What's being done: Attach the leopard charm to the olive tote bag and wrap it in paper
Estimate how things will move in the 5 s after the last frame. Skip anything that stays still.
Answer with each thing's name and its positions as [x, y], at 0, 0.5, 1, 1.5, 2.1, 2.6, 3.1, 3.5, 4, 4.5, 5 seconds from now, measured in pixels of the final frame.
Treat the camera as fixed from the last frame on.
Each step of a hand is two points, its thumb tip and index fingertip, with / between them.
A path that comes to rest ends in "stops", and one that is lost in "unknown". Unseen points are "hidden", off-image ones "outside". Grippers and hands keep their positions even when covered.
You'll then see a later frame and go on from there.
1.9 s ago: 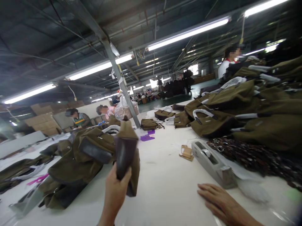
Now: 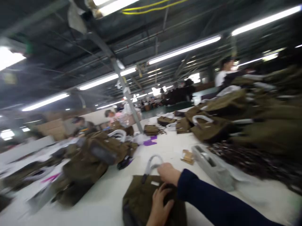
olive tote bag: [150, 200] [152, 204] [155, 206] stops
leopard charm: hidden hidden [176, 185] [173, 188] [170, 192] [169, 199] stops
left hand: [172, 204]/[173, 192] [168, 181]/[165, 184] [171, 188]/[167, 187] [166, 187]/[165, 189] [168, 189]/[168, 195] [172, 190]/[171, 196] [173, 193]/[170, 194] [172, 195]/[169, 193] [171, 193]/[170, 193] stops
right hand: [160, 176]/[160, 177] [165, 199]/[162, 188] [168, 213]/[166, 207] [176, 200]/[173, 196] [174, 193]/[172, 191] [174, 209]/[170, 201] [260, 202]/[271, 211] [262, 204]/[266, 213] outside [230, 209]/[226, 203] [198, 189]/[196, 192]

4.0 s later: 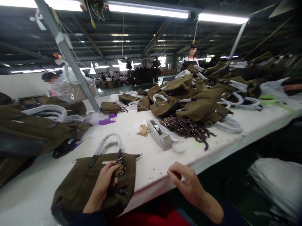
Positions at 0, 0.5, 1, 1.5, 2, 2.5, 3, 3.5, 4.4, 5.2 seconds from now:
right hand: [170, 174]/[171, 179] [165, 162]/[163, 159] [146, 154]/[145, 157] [145, 154]/[146, 153] [129, 165]/[128, 163] [130, 163]/[129, 162] [134, 162]/[132, 162] [132, 161]/[131, 162] [129, 161]/[127, 162] [125, 157]/[124, 159]

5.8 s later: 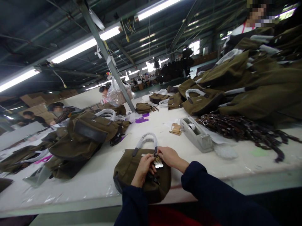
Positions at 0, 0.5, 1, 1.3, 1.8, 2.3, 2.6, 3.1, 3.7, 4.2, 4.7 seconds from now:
left hand: [156, 157]/[156, 158] [153, 155]/[154, 161] [153, 154]/[156, 155] [148, 153]/[150, 156] [153, 156]/[152, 156] [153, 156]/[151, 156] [152, 156]/[151, 156] [150, 157]/[152, 155] [151, 156]/[152, 155] [149, 156]/[151, 152] [153, 152]/[155, 151]

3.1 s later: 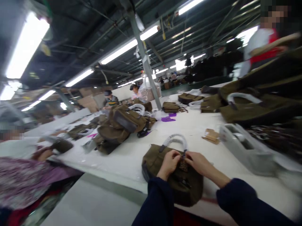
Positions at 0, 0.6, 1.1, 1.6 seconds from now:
right hand: [186, 159]/[187, 162] [184, 155]/[183, 153] [187, 153]/[187, 156] [185, 157]/[185, 159]

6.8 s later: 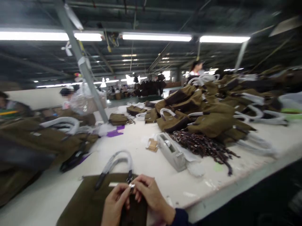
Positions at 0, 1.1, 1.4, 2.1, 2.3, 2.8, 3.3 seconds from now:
leopard charm: [133, 188] [128, 194] [129, 194] [130, 190] [130, 192] [125, 198] [124, 199]
left hand: [132, 190]/[131, 194] [129, 191]/[128, 194] [129, 191]/[128, 193] [123, 196]/[118, 187] [121, 202]/[122, 196] [125, 197]/[128, 200] [118, 188]/[117, 191]
right hand: [132, 184]/[131, 189] [131, 188]/[131, 194] [130, 189]/[130, 196] [136, 192]/[135, 185] [134, 200]/[131, 189] [129, 195]/[126, 193] [133, 202]/[126, 201]

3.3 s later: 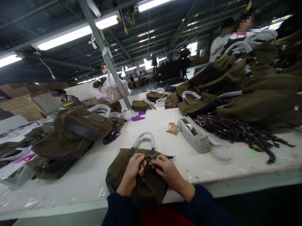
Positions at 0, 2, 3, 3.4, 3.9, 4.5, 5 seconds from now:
white wrapping paper sheet: hidden hidden hidden hidden [130, 131] [130, 131] [139, 115]
left hand: [146, 155]/[145, 158] [151, 166]/[152, 169] [146, 164]/[150, 166] stops
right hand: [158, 167]/[152, 165] [147, 158]/[148, 159] [151, 177]/[144, 172] [142, 135]/[141, 135] [137, 134]/[137, 132] [136, 132]/[136, 133] [143, 111]/[143, 113]

